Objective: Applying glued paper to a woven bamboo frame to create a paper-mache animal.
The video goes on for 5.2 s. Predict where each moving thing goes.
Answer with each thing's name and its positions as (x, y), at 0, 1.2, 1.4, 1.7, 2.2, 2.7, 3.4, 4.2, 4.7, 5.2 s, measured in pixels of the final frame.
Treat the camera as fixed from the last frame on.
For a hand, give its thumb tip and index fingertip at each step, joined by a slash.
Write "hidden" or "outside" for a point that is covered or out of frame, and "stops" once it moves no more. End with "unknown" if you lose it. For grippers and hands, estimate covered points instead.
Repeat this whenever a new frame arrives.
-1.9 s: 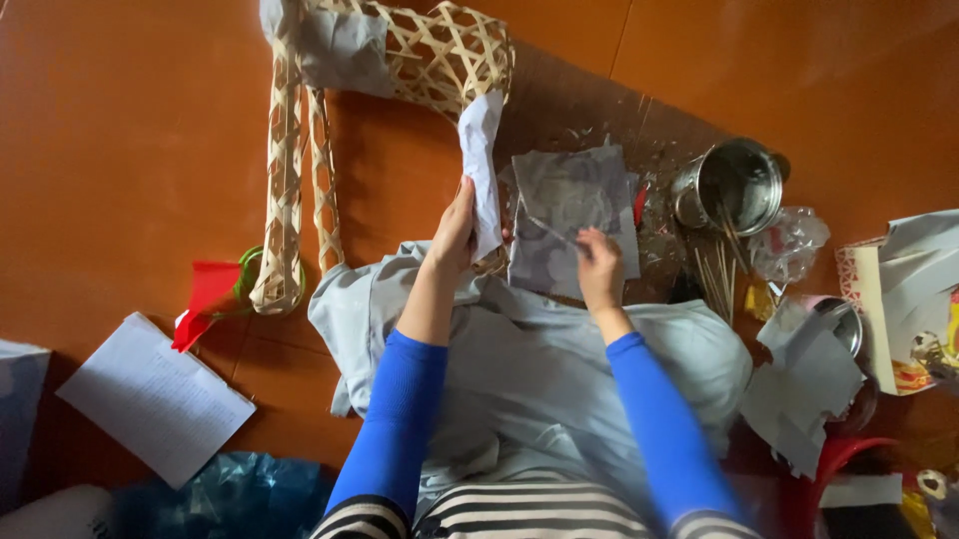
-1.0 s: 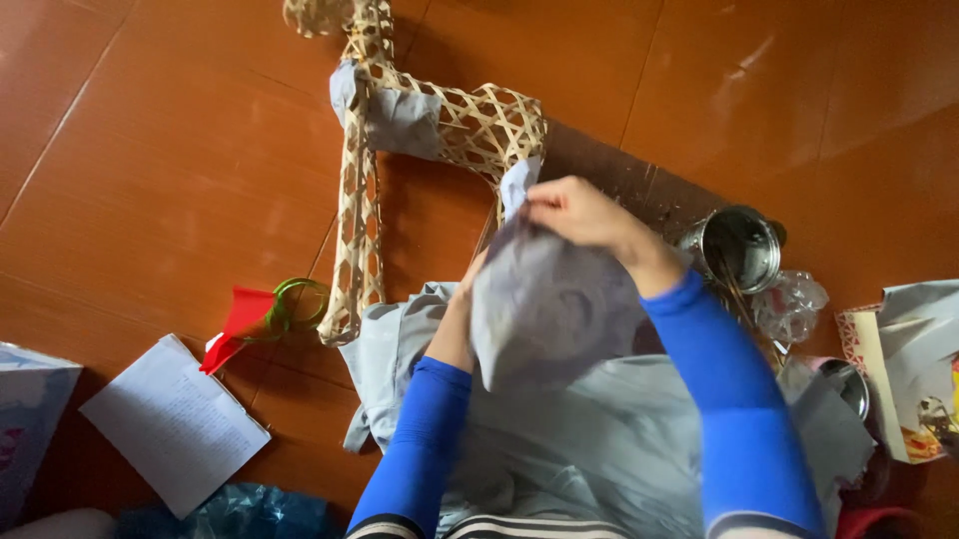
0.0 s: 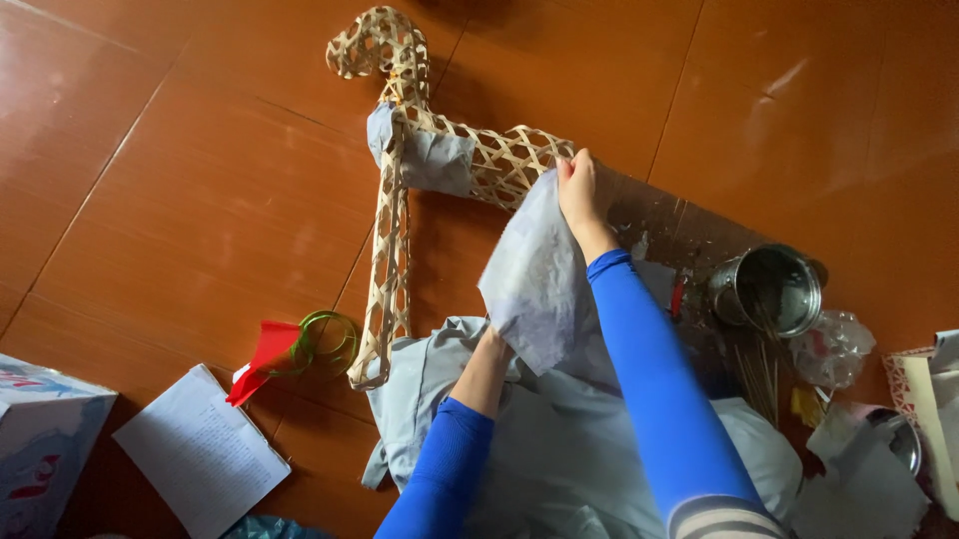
woven bamboo animal frame: (472, 165) (472, 163) (472, 168) (475, 166) (472, 168) (469, 167) (471, 168) (468, 165) (472, 166) (436, 159)
grey paper sheet: (536, 273) (544, 251) (537, 253) (554, 248) (554, 256) (551, 251) (549, 257) (548, 258) (544, 260) (514, 234)
left hand: (515, 257)/(543, 250) (497, 248)/(496, 223) (567, 254)/(540, 217) (573, 260)/(531, 213) (569, 259)/(529, 213) (566, 265)/(534, 218) (567, 261)/(533, 218) (521, 237)/(553, 246) (528, 241)/(549, 240) (457, 224)/(477, 213)
right hand: (557, 157)/(570, 168) (527, 238)/(578, 203) (558, 231)/(573, 215) (588, 241)/(555, 240) (593, 294)/(574, 282) (572, 189)/(576, 172) (597, 260)/(590, 264) (582, 217)/(563, 215) (539, 207)/(567, 172) (570, 285)/(596, 256)

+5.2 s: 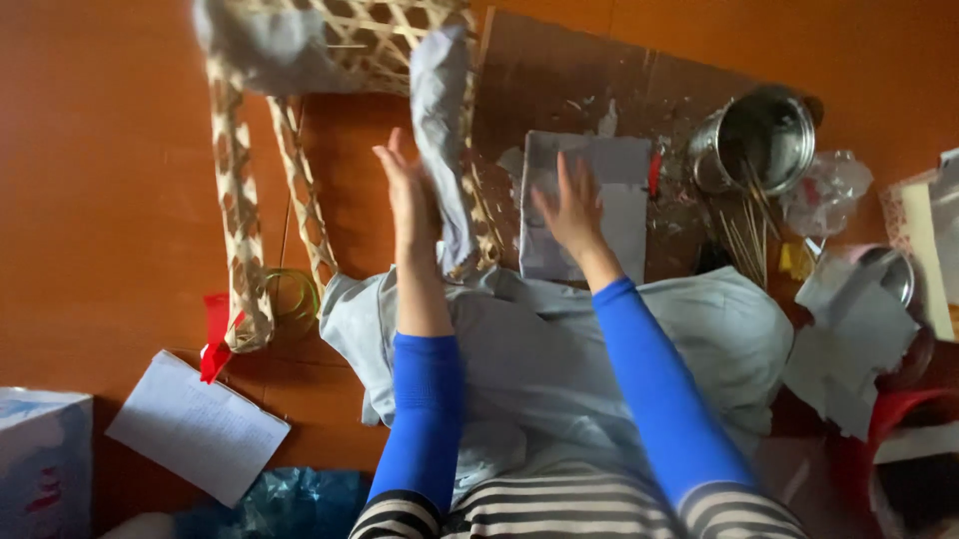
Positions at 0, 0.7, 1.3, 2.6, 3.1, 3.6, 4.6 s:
grey paper sheet: (587, 207) (625, 196) (623, 198) (584, 211) (578, 203) (586, 200) (594, 197)
wooden glue swab stick: (754, 187) (754, 187) (780, 181) (639, 218) (556, 263) (593, 224) (662, 113)
left hand: (381, 147)/(408, 128) (566, 228)/(557, 205) (559, 225)/(567, 222) (544, 234)/(551, 240) (539, 239)/(549, 241) (535, 241)/(537, 240) (528, 241)/(533, 238)
right hand: (533, 187)/(558, 147) (574, 225)/(578, 197) (789, 181)/(807, 188) (665, 280)/(658, 238) (587, 319)/(582, 280) (609, 290)/(610, 252) (669, 176)/(679, 150)

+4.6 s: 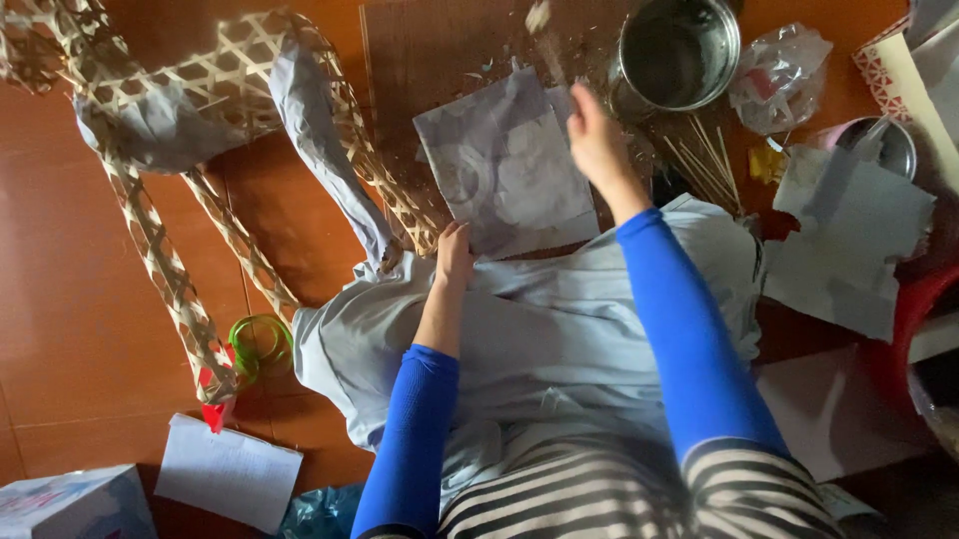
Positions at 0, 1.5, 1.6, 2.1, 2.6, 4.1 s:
grey paper sheet: (502, 162) (497, 151) (495, 152) (495, 152) (498, 145) (513, 334)
wooden glue swab stick: (553, 57) (672, 96) (672, 96) (672, 96) (672, 96) hidden
left hand: (466, 222)/(473, 217) (479, 205)/(475, 196) (478, 205)/(474, 195) (480, 206)/(473, 198) (471, 195)/(478, 206) (307, 127)/(326, 126)
right hand: (573, 120)/(576, 90) (552, 90)/(600, 62) (551, 91)/(599, 64) (489, 139)/(489, 113) (498, 206)/(488, 164) (552, 285)/(521, 298)

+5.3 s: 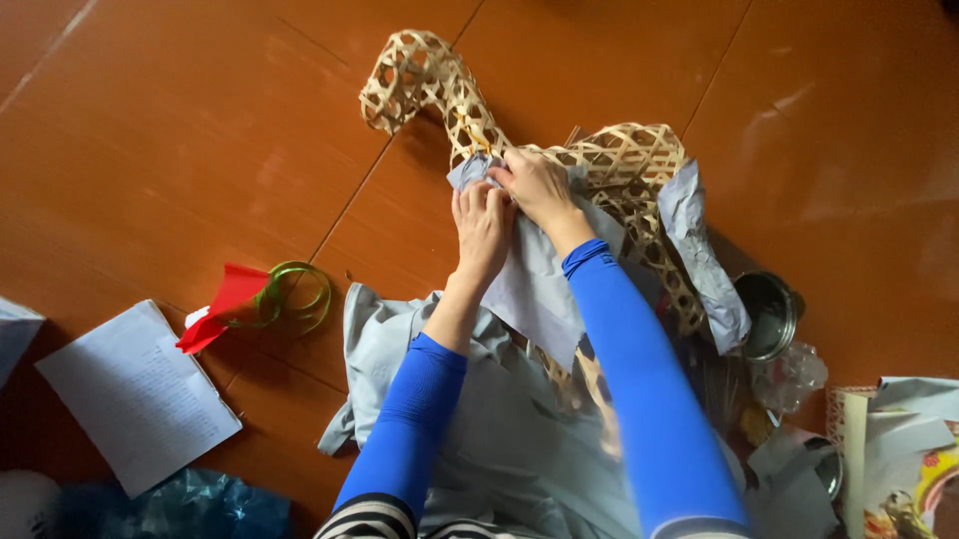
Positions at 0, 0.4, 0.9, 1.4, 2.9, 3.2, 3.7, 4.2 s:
woven bamboo animal frame: (577, 177) (575, 175) (585, 187) (589, 189) (591, 182) (574, 177) (586, 189) (563, 202)
grey paper sheet: (539, 277) (548, 276) (521, 266) (515, 247) (518, 214) (500, 211) (516, 224) (479, 236)
left hand: (511, 205)/(504, 195) (516, 210)/(508, 173) (515, 203)/(497, 165) (532, 218)/(497, 183) (517, 243)/(541, 242) (525, 274)/(535, 272) (537, 209)/(531, 218) (477, 188)/(514, 204)
right hand: (492, 169)/(507, 166) (508, 227)/(521, 193) (512, 247)/(515, 220) (520, 256)/(536, 213) (519, 239)/(506, 228) (480, 259)/(502, 254) (542, 297)/(521, 318) (549, 377)/(503, 391)

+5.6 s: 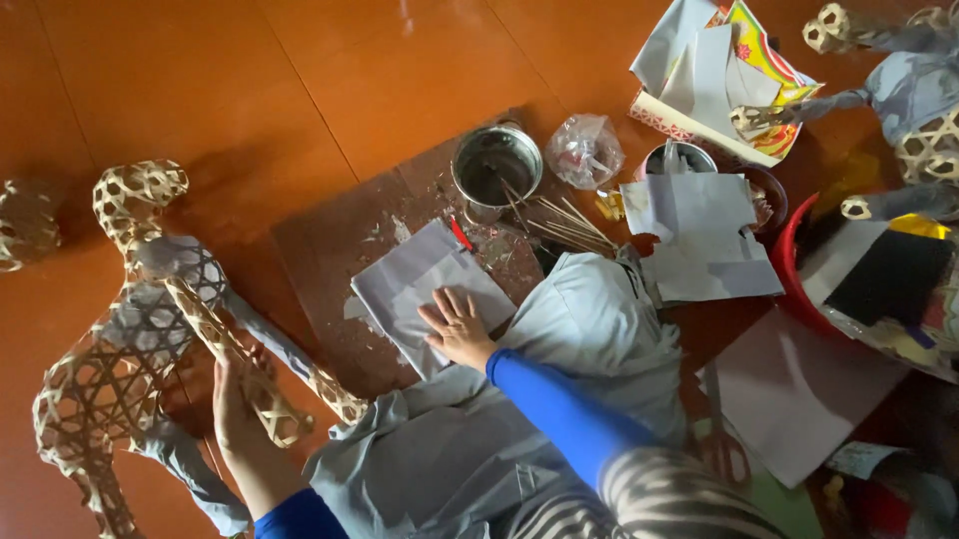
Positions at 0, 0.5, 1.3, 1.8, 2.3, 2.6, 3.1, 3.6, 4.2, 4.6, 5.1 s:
woven bamboo animal frame: (142, 332) (133, 355) stops
grey paper sheet: (427, 296) (420, 289) (415, 299) (417, 296) (403, 299) stops
wooden glue swab stick: (512, 202) (512, 202) (511, 168) (484, 195) (474, 192) (465, 198) (389, 269) (421, 376) (466, 304) (368, 293) (412, 368)
left hand: (219, 359)/(224, 337) (396, 337)/(395, 325) (398, 347)/(386, 343) (400, 344)/(399, 347) (395, 337)/(392, 333) (399, 339)/(403, 337) (408, 347)/(409, 346) (385, 343)/(400, 343) (394, 349)/(401, 344) (394, 347)/(401, 342) (389, 339)/(402, 340)
right hand: (426, 336)/(420, 305) (419, 323)/(409, 300) (530, 185)/(534, 188) (511, 232)/(500, 237) (509, 228)/(492, 229) (504, 237)/(486, 236) (440, 297)/(418, 271) (481, 406)/(461, 375) (508, 324)/(504, 302) (406, 307)/(395, 295) (463, 384)/(446, 369)

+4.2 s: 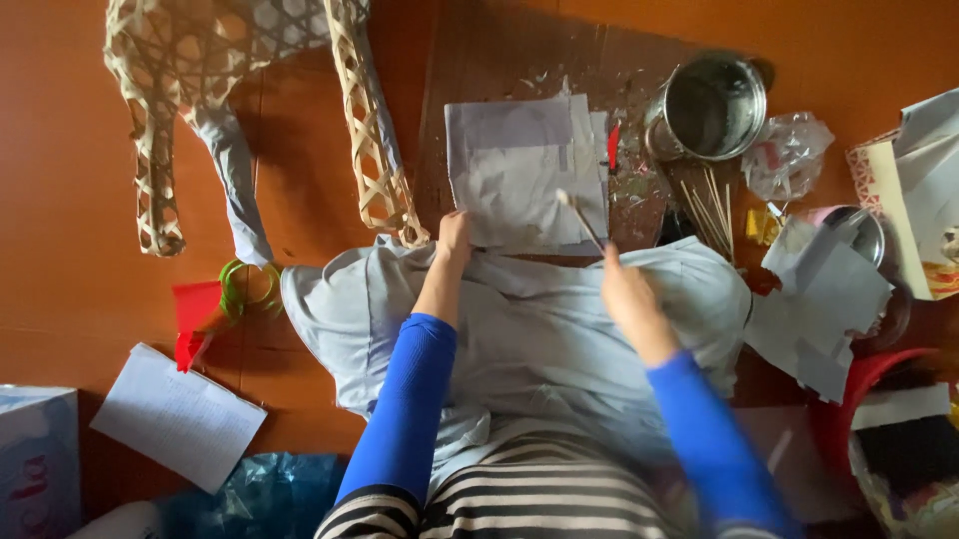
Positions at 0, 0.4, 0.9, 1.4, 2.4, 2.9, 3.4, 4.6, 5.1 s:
woven bamboo animal frame: (240, 33) (240, 33) (240, 33) (240, 33) (276, 36) (381, 17) (360, 75) stops
grey paper sheet: (521, 172) (516, 169) (514, 169) (527, 180) (635, 268) (494, 250) (468, 158) (446, 150) (454, 152)
wooden glue swab stick: (583, 222) (498, 143) (498, 244) (718, 140) (750, 159) stops
left hand: (473, 211)/(479, 211) (472, 208)/(479, 208) (472, 198)/(479, 207) (484, 206)/(492, 213) (395, 121)/(404, 124) (396, 153)/(449, 151) (346, 168)/(401, 152) (383, 149)/(391, 156) (388, 162)/(387, 155)
right hand: (609, 267)/(615, 245) (520, 182)/(516, 163) (533, 290)/(525, 265) (713, 189)/(718, 185) (602, 290)/(606, 290) (487, 133)/(475, 129) (503, 38)/(516, 57) (471, 55)/(477, 44) (448, 86)/(489, 40)

